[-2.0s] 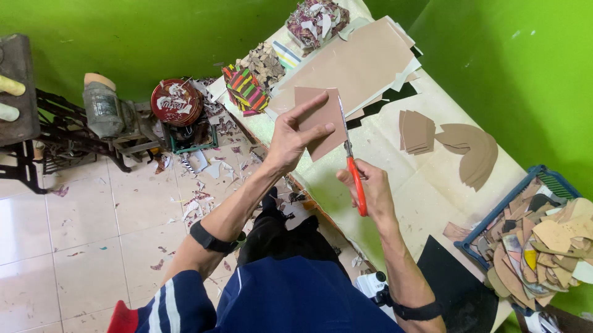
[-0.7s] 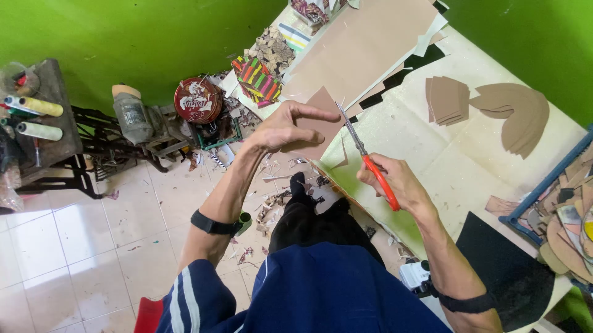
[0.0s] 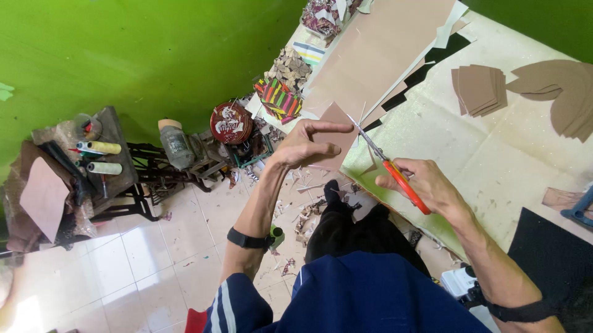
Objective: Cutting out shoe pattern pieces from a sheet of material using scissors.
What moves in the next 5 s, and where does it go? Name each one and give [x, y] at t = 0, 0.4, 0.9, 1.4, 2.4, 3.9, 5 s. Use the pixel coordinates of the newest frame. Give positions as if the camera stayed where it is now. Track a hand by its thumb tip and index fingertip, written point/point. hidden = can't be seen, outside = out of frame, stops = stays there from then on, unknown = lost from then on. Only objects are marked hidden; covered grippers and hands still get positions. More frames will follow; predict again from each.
scissors with red and yellow handles: [385, 163] [387, 158] [434, 138] [523, 149] [442, 175] [396, 185] [396, 185]
single brown pattern piece: [332, 137] [336, 138] [392, 139] [477, 102] [477, 102] [477, 102] hidden
stack of brown four-sided pattern pieces: [479, 90] [479, 90] [479, 90] [479, 90] [479, 90] [491, 85] [496, 53]
left hand: [337, 152]/[350, 130] [345, 150]/[330, 89] [368, 137]/[360, 115] [372, 144]/[354, 116] [381, 195]/[379, 163] [434, 100]/[427, 106] [445, 98]/[463, 59]
right hand: [377, 182]/[394, 186] [378, 168]/[388, 177] [410, 150]/[422, 148] [497, 153]/[514, 148] [434, 182]/[445, 181] [468, 111]/[487, 118] [455, 93]/[485, 73]

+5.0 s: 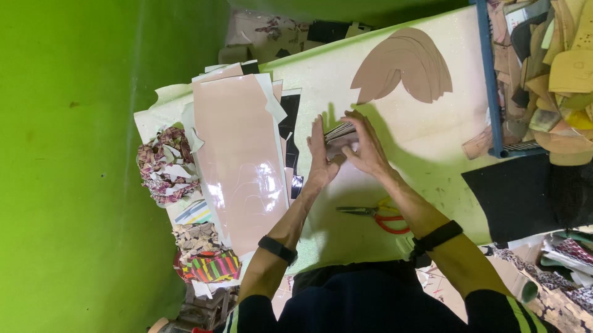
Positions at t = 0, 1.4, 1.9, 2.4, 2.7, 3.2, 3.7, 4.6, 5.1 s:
stack of brown four-sided pattern pieces: [340, 139] [351, 210] [365, 220] [381, 234] [381, 234] [374, 241] [358, 236] [374, 227] [373, 233]
left hand: [341, 158]/[317, 119] [331, 169]/[341, 146] [353, 190]/[336, 156] [355, 206]/[347, 167] [354, 205]/[343, 167] [351, 216]/[340, 167] [339, 216]/[328, 168] [335, 186]/[336, 163] [352, 184]/[355, 170]
right hand: [344, 149]/[346, 117] [352, 196]/[357, 156] [369, 183]/[368, 163] [373, 193]/[373, 177] [373, 189]/[377, 178] [371, 184]/[372, 170] [385, 176]/[385, 166] [371, 186]/[368, 179] [393, 177]/[388, 173]

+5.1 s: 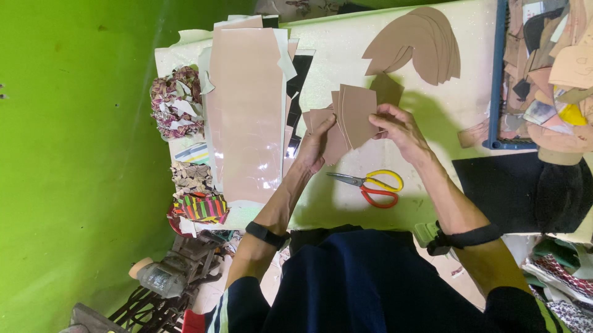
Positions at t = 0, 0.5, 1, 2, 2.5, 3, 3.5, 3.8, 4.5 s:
stack of brown four-sided pattern pieces: [332, 131] [328, 132] [323, 131] [333, 134] [324, 132] [328, 125] [337, 132] [369, 104] [369, 98]
left hand: [331, 117]/[339, 111] [336, 130]/[335, 119] [326, 133]/[321, 125] [311, 113]/[323, 100] [291, 109]/[311, 101] [302, 106]/[316, 100] [317, 106]/[337, 99] [336, 97]/[337, 96] [356, 108]/[344, 94]
right hand: [373, 117]/[370, 115] [362, 122]/[367, 118] [390, 97]/[385, 89] [339, 131]/[344, 121] [379, 106]/[396, 89] [336, 152]/[337, 127] [341, 136]/[345, 121] [375, 107]/[374, 100] [375, 102]/[383, 90]

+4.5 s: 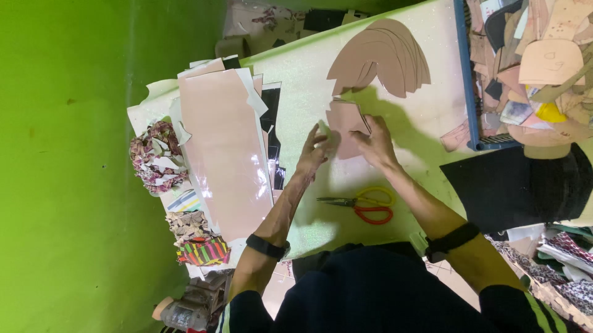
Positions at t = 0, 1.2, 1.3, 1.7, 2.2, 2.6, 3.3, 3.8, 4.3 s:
stack of brown four-sided pattern pieces: [347, 128] [321, 131] [319, 129] [332, 126] [465, 168] stops
stack of curved U-shaped pattern pieces: [380, 56] [380, 56] [380, 56] [380, 56] [380, 56] [380, 56] [348, 76] [336, 141] [335, 165]
left hand: [333, 144]/[321, 127] [328, 137]/[313, 105] [327, 134]/[321, 108] [347, 136]/[334, 104] [356, 92]/[355, 81] [350, 71]/[356, 66] [307, 72]/[346, 75] [325, 114]/[354, 122] [317, 143]/[331, 133]
right hand: [351, 136]/[357, 122] [342, 138]/[339, 112] [344, 134]/[338, 114] [357, 136]/[353, 119] [512, 146]/[544, 136] [397, 83]/[407, 69] [365, 91]/[369, 75] [346, 169]/[348, 116] [344, 184]/[340, 141]

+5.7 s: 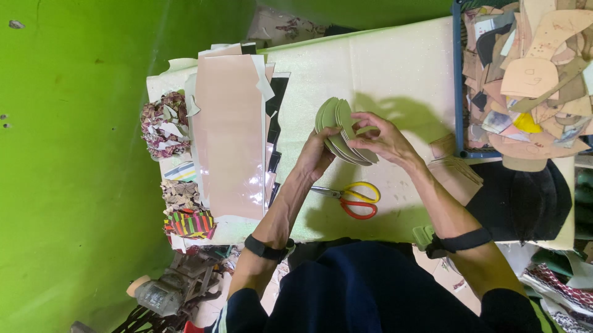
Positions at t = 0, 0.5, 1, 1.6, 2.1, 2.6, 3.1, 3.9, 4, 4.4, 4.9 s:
stack of curved U-shaped pattern pieces: [340, 133] [342, 132] [345, 128] [352, 126] [352, 126] [349, 121] [333, 132] [326, 140] [328, 140] [333, 144] [333, 143]
left hand: [335, 129]/[339, 122] [326, 119]/[341, 118] [332, 121]/[345, 117] [333, 112]/[341, 110] [331, 113]/[339, 110] [332, 117]/[327, 118] [318, 121]/[317, 126] [303, 117]/[330, 119] [313, 118]/[335, 120] [300, 120]/[328, 122] [297, 120]/[335, 120]
right hand: [349, 145]/[350, 118] [363, 118]/[358, 104] [349, 145]/[356, 105] [370, 113]/[363, 102] [359, 122]/[360, 104] [346, 146]/[351, 111] [339, 159]/[343, 119] [340, 178]/[345, 119] [340, 178]/[339, 138] [344, 180]/[351, 149] [342, 178]/[349, 152]

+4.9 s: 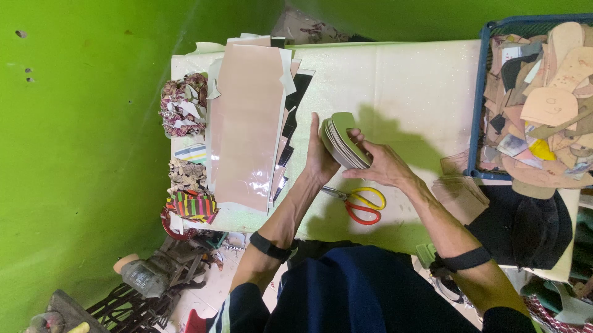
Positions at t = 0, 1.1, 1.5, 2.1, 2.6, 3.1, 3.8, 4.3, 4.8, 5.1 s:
stack of curved U-shaped pattern pieces: [342, 142] [351, 131] [349, 129] stops
left hand: [311, 115]/[347, 120] [348, 145]/[343, 105] [343, 143]/[341, 105] [348, 143]/[345, 103] [342, 141]/[339, 102] [346, 144]/[342, 101] [352, 147]/[343, 102] [353, 146]/[342, 101] [358, 142]/[336, 100] [356, 143]/[335, 102]
right hand: [346, 178]/[356, 154] [360, 131]/[363, 126] [357, 135]/[365, 112] [353, 136]/[362, 109] [364, 129]/[364, 113] [353, 134]/[363, 114] [356, 134]/[364, 113] [358, 132]/[366, 114] [355, 133]/[363, 117] [354, 134]/[362, 118]

